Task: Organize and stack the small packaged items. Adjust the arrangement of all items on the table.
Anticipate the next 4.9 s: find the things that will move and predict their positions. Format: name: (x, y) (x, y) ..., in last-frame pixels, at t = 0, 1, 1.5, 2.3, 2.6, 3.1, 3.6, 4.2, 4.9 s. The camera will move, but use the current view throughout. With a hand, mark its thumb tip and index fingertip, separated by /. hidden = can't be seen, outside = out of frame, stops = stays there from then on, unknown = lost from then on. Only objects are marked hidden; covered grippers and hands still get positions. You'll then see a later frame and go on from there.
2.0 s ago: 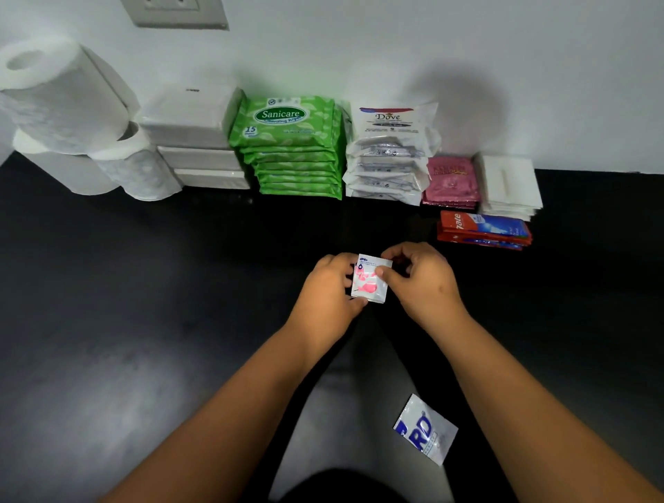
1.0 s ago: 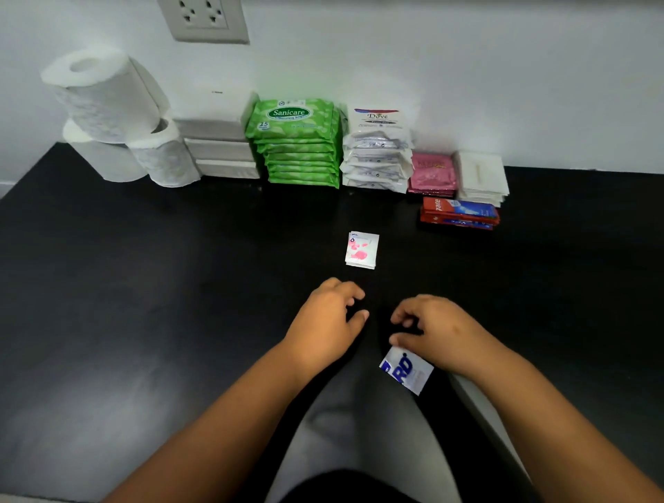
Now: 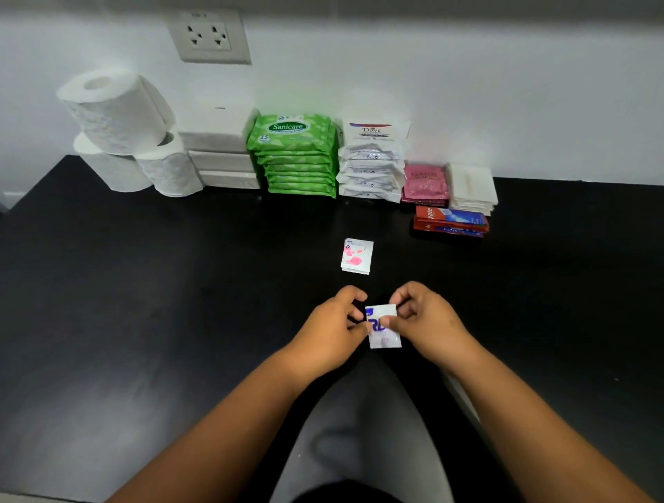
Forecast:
white sachets with blue RD lettering: (383, 326) (356, 253) (356, 252) (433, 250) (457, 246) (462, 243) (456, 246) hidden hidden
left hand: (370, 323)/(368, 296) (349, 266)/(349, 244) (350, 277)/(348, 244) (422, 272)/(423, 247) (442, 267)/(443, 245) (442, 268)/(436, 239) (352, 264)/(338, 244) (54, 273)/(50, 256) (48, 197)/(38, 184)
right hand: (380, 320)/(390, 308) (364, 248)/(369, 236) (366, 261)/(374, 251) (441, 260)/(441, 252) (462, 253)/(463, 247) (466, 246)/(468, 245) (364, 248)/(369, 231) (119, 248)/(142, 231) (133, 185)/(165, 178)

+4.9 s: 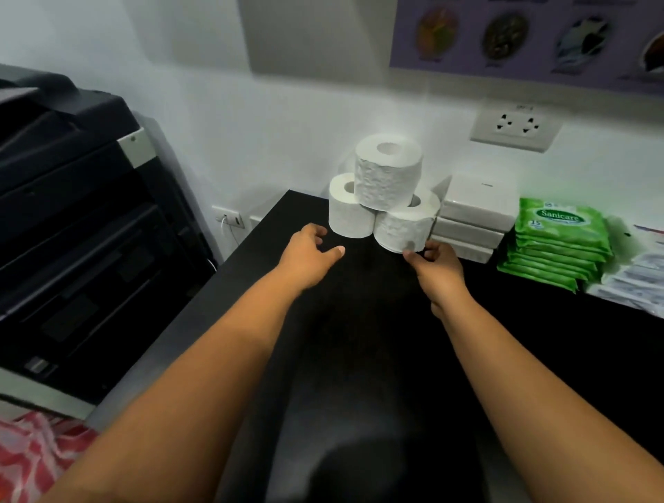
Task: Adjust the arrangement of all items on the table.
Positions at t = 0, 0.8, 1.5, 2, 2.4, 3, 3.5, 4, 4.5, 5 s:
stack of three toilet paper rolls: (385, 195) (385, 193) (334, 180) (320, 178) stops
stack of white tissue packs: (475, 217) (475, 217) (475, 217) (475, 217) (475, 217) (475, 217) (472, 212) (419, 203) (408, 201) (407, 200)
left hand: (342, 245)/(324, 228) (360, 218)/(336, 195) (310, 202)/(293, 179) (295, 203)/(275, 179) (298, 220)/(272, 207) (414, 251)/(405, 244) (443, 239)/(444, 229) (394, 232)/(393, 218) (384, 229)/(385, 216) (413, 257)/(402, 249)
right hand: (406, 246)/(424, 241) (396, 228)/(411, 229) (349, 216)/(365, 216) (333, 211)/(348, 211) (348, 228)/(368, 228) (466, 259)/(487, 262) (470, 250)/(477, 239) (419, 245)/(432, 229) (408, 239)/(420, 225) (453, 268)/(466, 262)

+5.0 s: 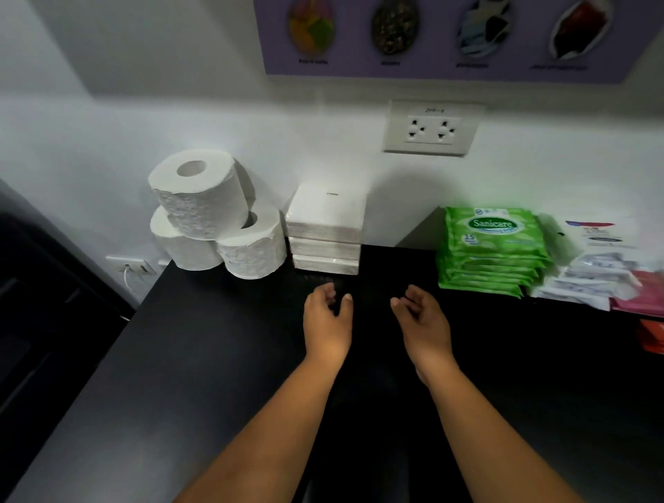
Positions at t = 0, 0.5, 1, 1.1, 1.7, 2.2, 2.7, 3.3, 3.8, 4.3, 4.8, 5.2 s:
stack of green Sanicare wipes: (493, 250) (493, 250) (487, 249) (487, 249) (445, 244) (419, 242) stops
stack of white Dove packs: (585, 261) (585, 261) (585, 261) (585, 261) (585, 261) (585, 261) (585, 261) (585, 261) (581, 259) (575, 257) (527, 254) (521, 252)
left hand: (347, 295)/(334, 285) (452, 297)/(432, 278) (459, 292)/(463, 277) (459, 291)/(462, 275) (422, 287)/(426, 270) (395, 286)/(400, 268) (437, 331)/(417, 306) (572, 327)/(535, 311) (548, 295)/(534, 286) (535, 291)/(527, 291) (491, 287)/(478, 290) (481, 284)/(465, 283)
right hand: (393, 300)/(407, 287) (504, 305)/(518, 296) (504, 296)/(503, 291) (503, 296)/(500, 290) (462, 292)/(460, 286) (432, 290)/(438, 281) (458, 329)/(472, 314) (643, 317)/(635, 313) outside/(637, 258) (637, 265)/(619, 252) (574, 264)/(560, 256) (561, 261)/(557, 249)

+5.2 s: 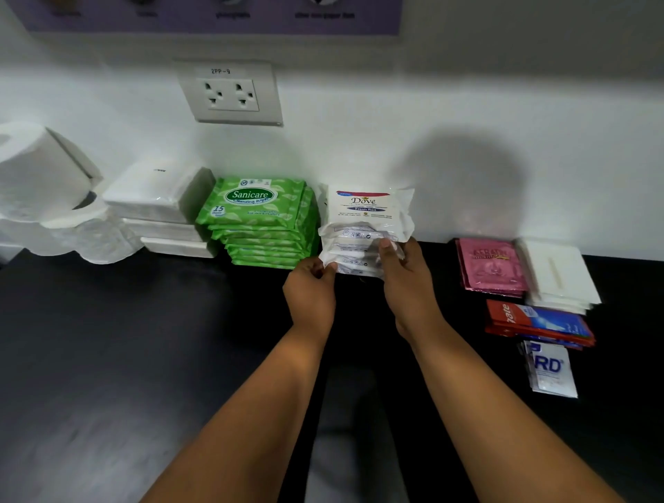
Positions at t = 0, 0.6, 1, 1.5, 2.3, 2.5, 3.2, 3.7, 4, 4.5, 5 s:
stack of pink Keratin sachets: (491, 265) (491, 265) (491, 265) (487, 261) (484, 259) (472, 260) (443, 262) stops
left hand: (332, 264)/(321, 264) (391, 289)/(389, 286) (472, 302)/(453, 264) (474, 289)/(479, 264) (463, 288)/(475, 263) (453, 290)/(465, 266) (425, 288)/(430, 271) (418, 290)/(429, 281) (418, 293)/(428, 285) (428, 293)/(432, 278) (526, 271)/(510, 265)
right hand: (385, 238)/(384, 225) (466, 262)/(472, 246) (510, 282)/(499, 260) (509, 280)/(500, 271) (505, 269)/(504, 261) (488, 271)/(489, 263) (467, 271)/(468, 273) (458, 281)/(458, 276) (467, 276)/(461, 271) (478, 270)/(488, 262) (585, 270)/(582, 284)

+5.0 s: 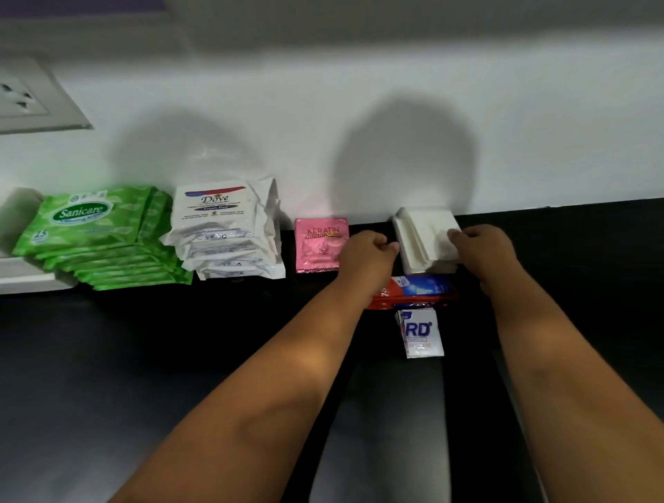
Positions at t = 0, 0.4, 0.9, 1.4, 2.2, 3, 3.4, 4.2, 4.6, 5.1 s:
white sachets with blue RD lettering: (420, 333) (420, 333) (420, 333) (420, 333) (420, 333) hidden hidden (423, 354) (416, 342) (399, 308)
stack of flat white packets: (427, 240) (406, 238) (385, 239) stops
red and blue toothpaste sachets: (414, 290) (414, 290) (414, 290) (401, 297) (377, 303) (318, 297) (321, 295) (328, 294) stops
left hand: (395, 242)/(385, 238) (389, 247)/(385, 249) (369, 250)/(369, 258) (331, 270)/(334, 265) (337, 295)/(336, 278) (297, 310)/(294, 282) (295, 311)/(294, 285) (369, 354)/(367, 322) (355, 346)/(353, 318) (373, 336)/(368, 315)
right hand: (450, 231)/(453, 245) (418, 237)/(425, 239) (396, 236)/(409, 240) (440, 264)/(446, 267) (423, 276)/(425, 281) (352, 302)/(365, 284) (354, 299)/(367, 283) (441, 370)/(425, 319) (418, 358)/(413, 318) (404, 327)/(402, 293)

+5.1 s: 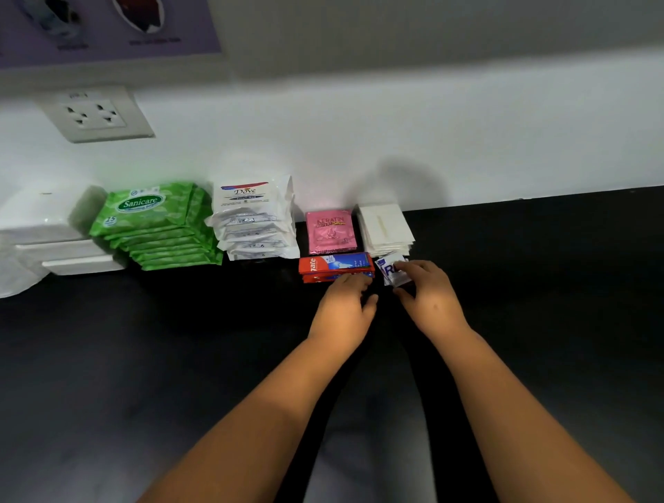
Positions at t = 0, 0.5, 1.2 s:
left hand: (374, 295)/(369, 280) (388, 293)/(388, 279) (386, 295)/(387, 275)
right hand: (399, 292)/(397, 265) (421, 292)/(412, 276) (406, 273)/(400, 273)

